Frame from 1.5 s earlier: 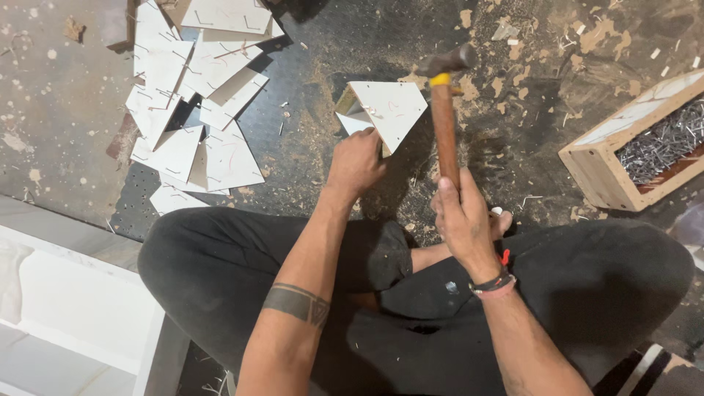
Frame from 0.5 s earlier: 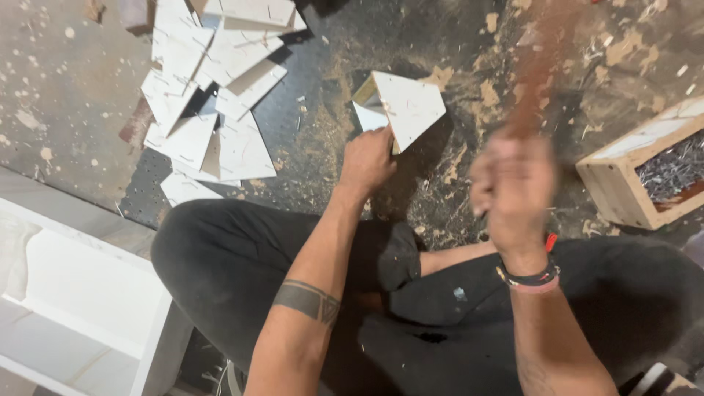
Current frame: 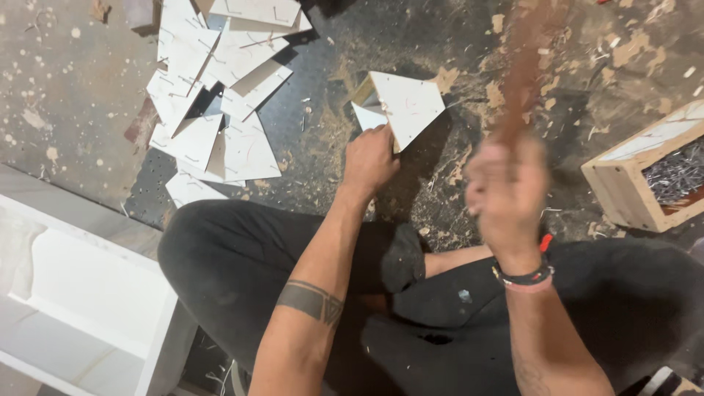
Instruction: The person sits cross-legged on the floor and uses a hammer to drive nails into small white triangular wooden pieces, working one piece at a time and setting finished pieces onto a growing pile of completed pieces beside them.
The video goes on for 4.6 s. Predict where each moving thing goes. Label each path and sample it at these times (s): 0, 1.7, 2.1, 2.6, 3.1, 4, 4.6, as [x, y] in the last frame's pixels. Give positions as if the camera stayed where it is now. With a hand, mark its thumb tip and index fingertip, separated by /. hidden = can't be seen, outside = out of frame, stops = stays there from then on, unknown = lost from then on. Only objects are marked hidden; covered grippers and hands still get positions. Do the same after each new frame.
wooden-handled hammer with yellow collar: [520, 82] [395, 123] [506, 113] [638, 174] [634, 186] [572, 146] [569, 185]
white tapered wooden box piece: [399, 109] [370, 101] [420, 111] [425, 127] stops
left hand: [392, 154]/[388, 137] [384, 148]/[378, 134] [399, 159]/[401, 142] [399, 171]/[403, 153] [399, 169]/[405, 145] [397, 167]/[404, 147] [395, 168]/[400, 149]
right hand: [495, 156]/[482, 161] [402, 148]/[408, 161] [482, 163]/[474, 171] [515, 211]/[499, 203] [517, 196]/[496, 202] [510, 197]/[504, 190] [490, 203]/[492, 194]

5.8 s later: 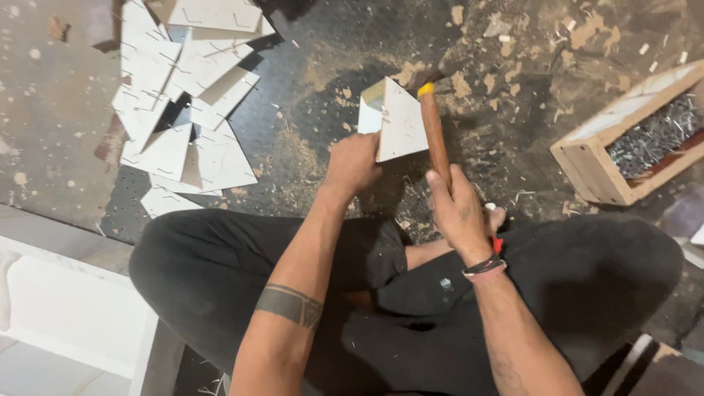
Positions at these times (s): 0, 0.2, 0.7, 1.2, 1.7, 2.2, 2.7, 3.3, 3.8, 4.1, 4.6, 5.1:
wooden-handled hammer with yellow collar: [435, 137] [463, 130] [552, 162] [477, 132] [402, 126] [440, 128] [461, 114] [446, 147] [444, 145] [441, 146] [444, 140] [442, 148]
white tapered wooden box piece: [397, 119] [399, 119] [399, 119] [385, 115] [378, 111] [374, 110] [374, 108] [367, 110] stops
left hand: [372, 164]/[375, 146] [374, 163]/[377, 147] [377, 164]/[377, 150] [377, 159]/[371, 146] [370, 154]/[367, 140] [364, 157]/[360, 142] [362, 155]/[359, 142] [364, 152]/[357, 134] [372, 141]/[361, 125] [369, 149]/[357, 124] [376, 137]/[367, 124] [371, 128]/[362, 122]
right hand: [431, 174]/[432, 185] [443, 178]/[433, 187] [473, 191]/[457, 185] [440, 172]/[434, 171] [404, 166]/[401, 168] [441, 169]/[435, 175] [454, 160]/[450, 171] [436, 171]/[431, 182] [435, 166]/[427, 179] [431, 166]/[424, 177] [404, 163]/[417, 116] [427, 170]/[453, 145]

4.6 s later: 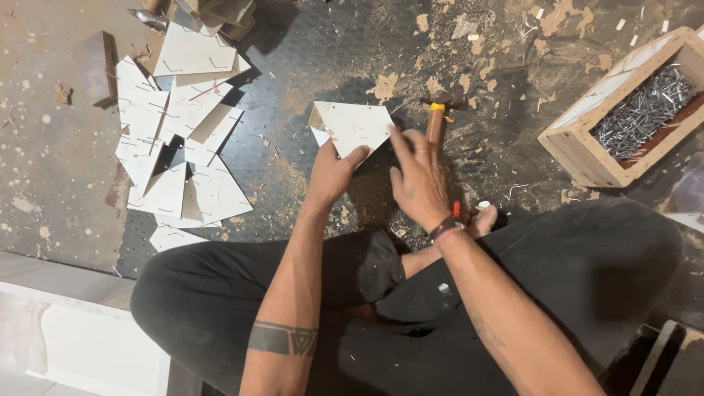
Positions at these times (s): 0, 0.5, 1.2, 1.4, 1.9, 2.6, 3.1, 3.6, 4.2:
wooden-handled hammer with yellow collar: [432, 143] [432, 151] [409, 152] [510, 105] [483, 104] [414, 155] [417, 144] [418, 163] [430, 154]
white tapered wooden box piece: [351, 129] [351, 127] [343, 112] [344, 112] [343, 111] [337, 117] [373, 133] [371, 135] [363, 128]
left hand: [365, 149]/[356, 138] [359, 141]/[351, 136] [353, 126]/[346, 122] [355, 126]/[348, 120] [353, 123]/[344, 118] [345, 131]/[340, 128] [381, 146]/[375, 146] [382, 172]/[360, 150] [338, 125]/[325, 111]
right hand: [397, 171]/[401, 123] [421, 174]/[444, 146] [418, 184]/[423, 162] [480, 168]/[470, 171] [456, 172]/[450, 169] [411, 181]/[427, 156] [401, 174]/[402, 143] [413, 182]/[433, 151] [421, 171]/[427, 159]

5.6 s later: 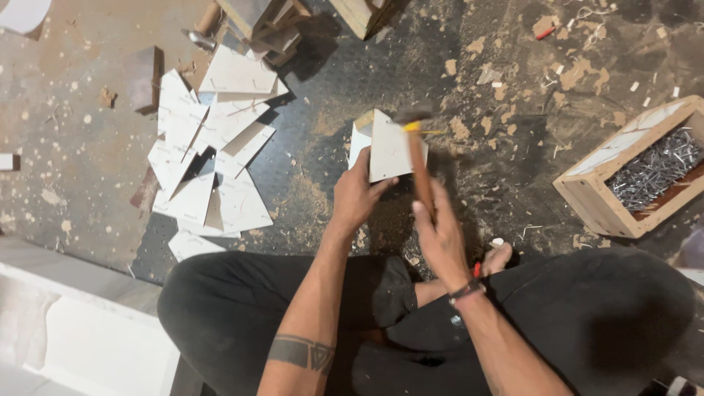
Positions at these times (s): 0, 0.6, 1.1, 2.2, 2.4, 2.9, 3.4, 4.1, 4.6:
wooden-handled hammer with yellow collar: [420, 174] [418, 164] [418, 159] [469, 121] [465, 157] [443, 172] [424, 174] [515, 133] [551, 135]
white tapered wooden box piece: [386, 146] [385, 142] [381, 142] [374, 140] [375, 139] [369, 139] [362, 140] stops
left hand: [399, 180]/[375, 147] [399, 176]/[377, 149] [398, 174]/[375, 146] [388, 172]/[364, 142] [388, 172]/[362, 140] [381, 171]/[362, 140] [373, 170]/[357, 139] [372, 169]/[351, 136] [368, 169]/[350, 137]
right hand: [419, 205]/[435, 176] [420, 196]/[424, 178] [417, 192]/[421, 186] [456, 175]/[456, 174] [410, 182]/[415, 189] [433, 201]/[434, 208] [422, 195]/[431, 200] [480, 178]/[473, 181] [496, 177]/[481, 181]

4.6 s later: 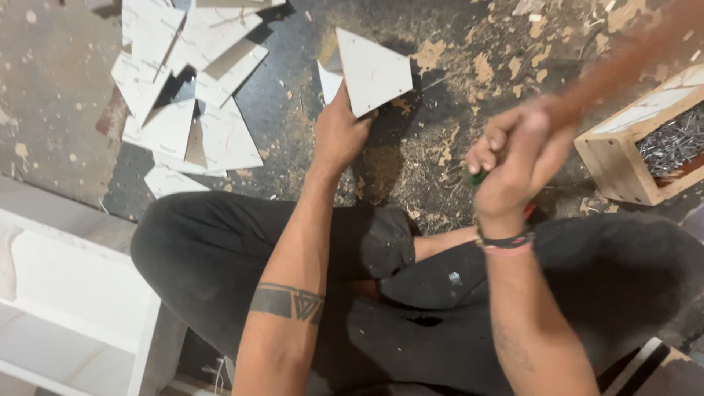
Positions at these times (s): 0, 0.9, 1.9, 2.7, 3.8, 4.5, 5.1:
wooden-handled hammer with yellow collar: [600, 82] [643, 159] [637, 163] [432, 138] [589, 160] [427, 157] [451, 124]
left hand: [372, 111]/[354, 71] [372, 111]/[358, 81] [373, 106]/[358, 69] [375, 112]/[368, 95] [377, 114]/[369, 99] [375, 112]/[366, 99] [374, 103]/[365, 93]
right hand: [523, 129]/[503, 133] [533, 185]/[523, 172] [546, 169]/[515, 174] [431, 183]/[429, 189] [527, 198]/[499, 196] [437, 192]/[430, 200] [437, 151]/[441, 154]

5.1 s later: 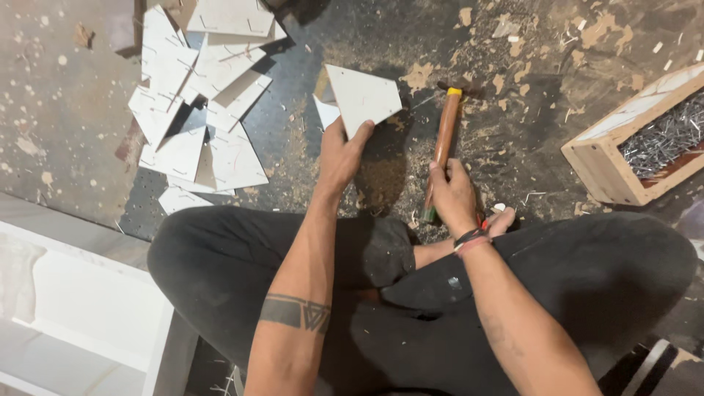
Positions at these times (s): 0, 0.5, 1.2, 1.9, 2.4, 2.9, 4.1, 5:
wooden-handled hammer with yellow collar: [444, 139] [452, 97] stops
white tapered wooden box piece: [357, 100] [430, 131] [434, 140] [446, 141] [427, 132] [414, 175] [421, 195] [436, 203]
left hand: [370, 122]/[362, 114] [395, 161]/[407, 150] [395, 171]/[397, 152] [409, 171]/[409, 151] [385, 139]/[396, 127] [382, 125]/[402, 143] [393, 135]/[410, 138] [415, 141]/[441, 147]
right hand: [433, 165]/[438, 168] [460, 159]/[479, 127] [475, 166]/[495, 126] [477, 165]/[508, 136] [440, 179]/[487, 134] [423, 201]/[460, 138] [445, 208]/[450, 153] [493, 194]/[468, 148]

